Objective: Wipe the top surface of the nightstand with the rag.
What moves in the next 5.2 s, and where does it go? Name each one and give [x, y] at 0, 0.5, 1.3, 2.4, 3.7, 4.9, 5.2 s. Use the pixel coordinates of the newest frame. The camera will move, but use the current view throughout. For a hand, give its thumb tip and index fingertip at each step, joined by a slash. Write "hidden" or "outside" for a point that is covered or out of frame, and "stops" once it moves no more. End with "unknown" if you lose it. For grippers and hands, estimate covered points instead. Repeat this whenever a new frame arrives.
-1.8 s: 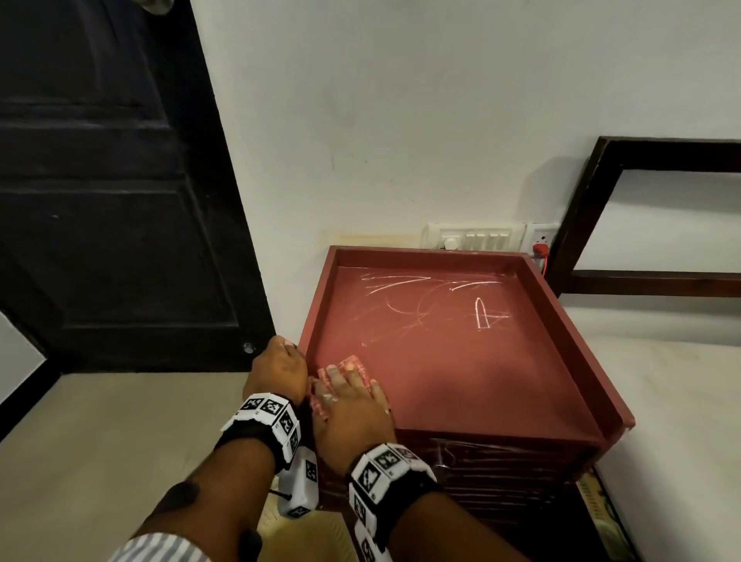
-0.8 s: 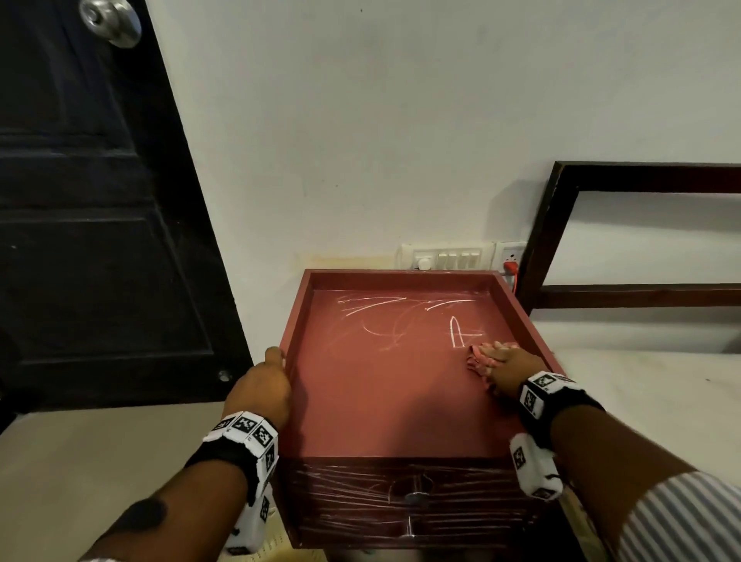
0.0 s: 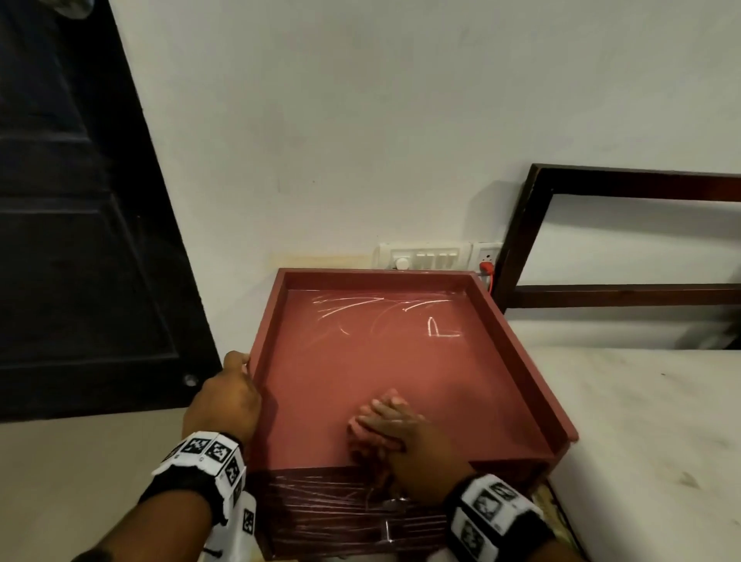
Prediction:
red checked rag: [376, 429] [450, 336] [360, 414] [290, 339] [290, 303] [307, 359] [395, 354]
left hand: [244, 373]/[247, 363] [243, 362]/[247, 367] [238, 379]/[245, 369] [241, 370]/[250, 368] [238, 360]/[251, 362] [237, 371]/[246, 380] [239, 377]/[248, 382]
right hand: [379, 441]/[356, 414] [446, 357]/[441, 319] [361, 435]/[344, 407] [288, 350]/[283, 343] [291, 319]/[289, 307] [307, 371]/[299, 360] [404, 366]/[389, 351]

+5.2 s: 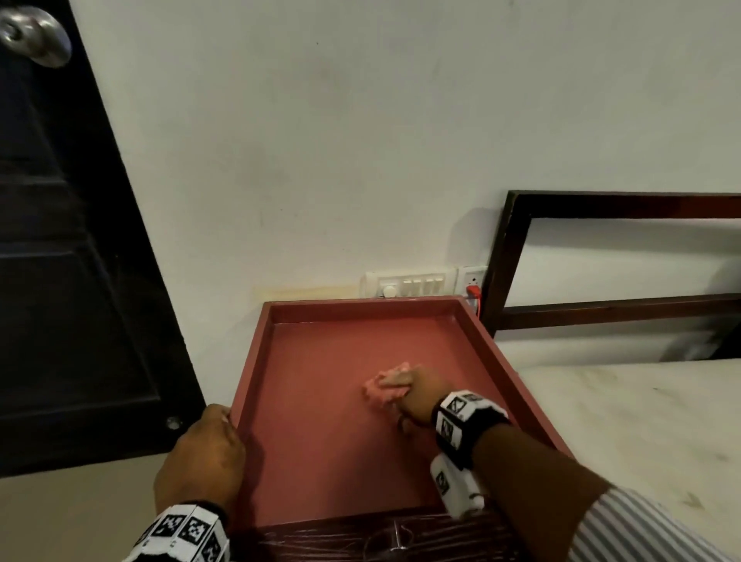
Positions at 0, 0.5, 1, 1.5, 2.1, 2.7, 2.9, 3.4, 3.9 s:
red checked rag: [388, 387] [428, 320] [489, 439] [413, 368] [451, 398] [565, 469] [550, 435] [464, 320] [448, 297]
left hand: [224, 424]/[234, 428] [219, 418]/[235, 419] [219, 426]/[228, 429] [220, 419]/[224, 428] [226, 423]/[228, 428] [221, 439]/[212, 451] [228, 435]/[218, 447] [226, 427]/[223, 438] [225, 417]/[236, 429]
right hand: [397, 399]/[381, 383] [427, 333]/[432, 325] [502, 463]/[475, 428] [399, 373]/[397, 365] [448, 406]/[439, 385] [578, 500]/[547, 460] [564, 456]/[529, 431] [480, 322]/[463, 312] [455, 300]/[457, 291]

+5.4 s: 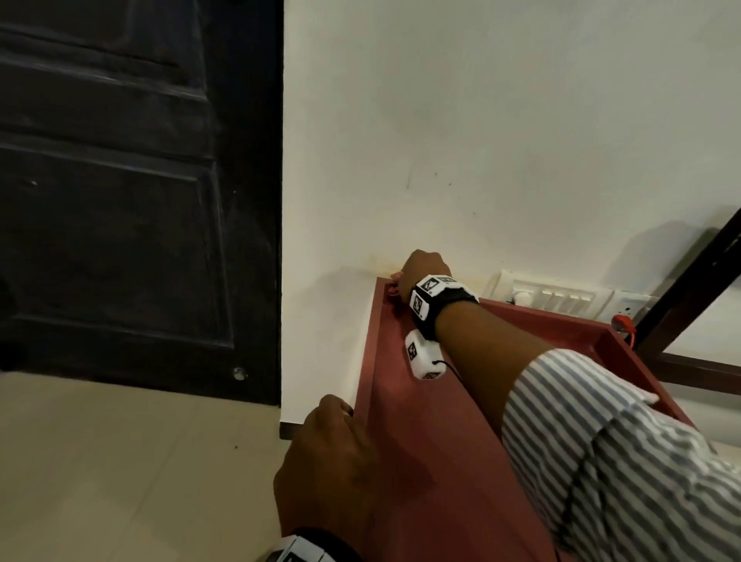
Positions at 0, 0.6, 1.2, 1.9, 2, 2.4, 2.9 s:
red checked rag: [395, 286] [375, 342] [430, 296] [364, 312] [361, 322] [336, 542] [550, 486]
left hand: [342, 401]/[350, 411] [345, 402]/[351, 417] [339, 395]/[352, 416] [335, 395]/[346, 419] [335, 397]/[348, 419] [250, 511]/[301, 548] [335, 541]/[335, 511]
right hand: [406, 281]/[409, 282] [395, 356]/[359, 346] [448, 303]/[428, 291] [365, 307]/[356, 297] [368, 318]/[355, 308] [348, 543]/[314, 533] [565, 496]/[550, 462]

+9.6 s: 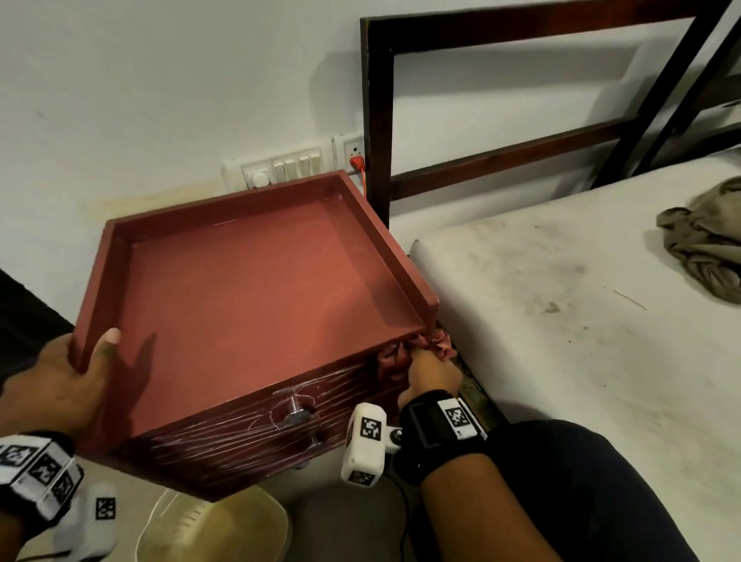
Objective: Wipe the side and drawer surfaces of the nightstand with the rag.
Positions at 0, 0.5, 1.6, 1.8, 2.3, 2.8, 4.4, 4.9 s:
red checked rag: [415, 351] [365, 371] [380, 382] [352, 394] [348, 414] [317, 429] hidden [343, 424]
left hand: [111, 329]/[98, 370] [118, 328]/[85, 348] stops
right hand: [407, 353]/[406, 351] [355, 355]/[378, 359] [374, 379]/[379, 368] [347, 392]/[367, 386] [346, 404]/[351, 396] [313, 425]/[320, 423] unknown

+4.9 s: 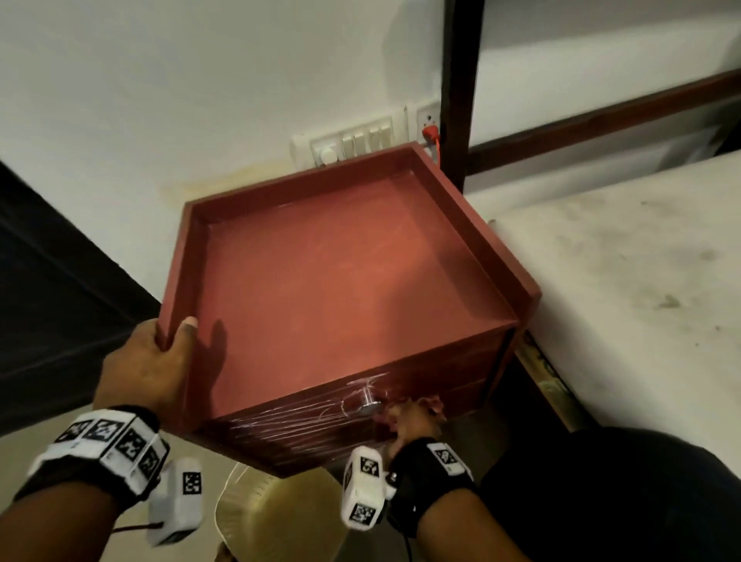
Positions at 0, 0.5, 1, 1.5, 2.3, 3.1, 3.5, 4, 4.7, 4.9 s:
red checked rag: [412, 411] [376, 419] [433, 400] [281, 445] [414, 373] [401, 379] [262, 431] [263, 440] [219, 510] [290, 532]
left hand: [190, 318]/[178, 336] [178, 314]/[170, 337] [172, 310]/[171, 339] [165, 306]/[172, 342] [164, 306]/[170, 346] [167, 308]/[167, 348] [157, 307]/[168, 348] [145, 307]/[164, 338] [182, 463]/[243, 442] [287, 513]/[295, 503]
right hand: [382, 406]/[376, 404] [369, 418]/[381, 403] [445, 385]/[441, 384] [264, 443]/[280, 435] [388, 367]/[407, 356] [394, 369]/[410, 358] [248, 417]/[280, 407] [243, 409]/[284, 409] [207, 532]/[196, 455] [312, 377]/[302, 341]

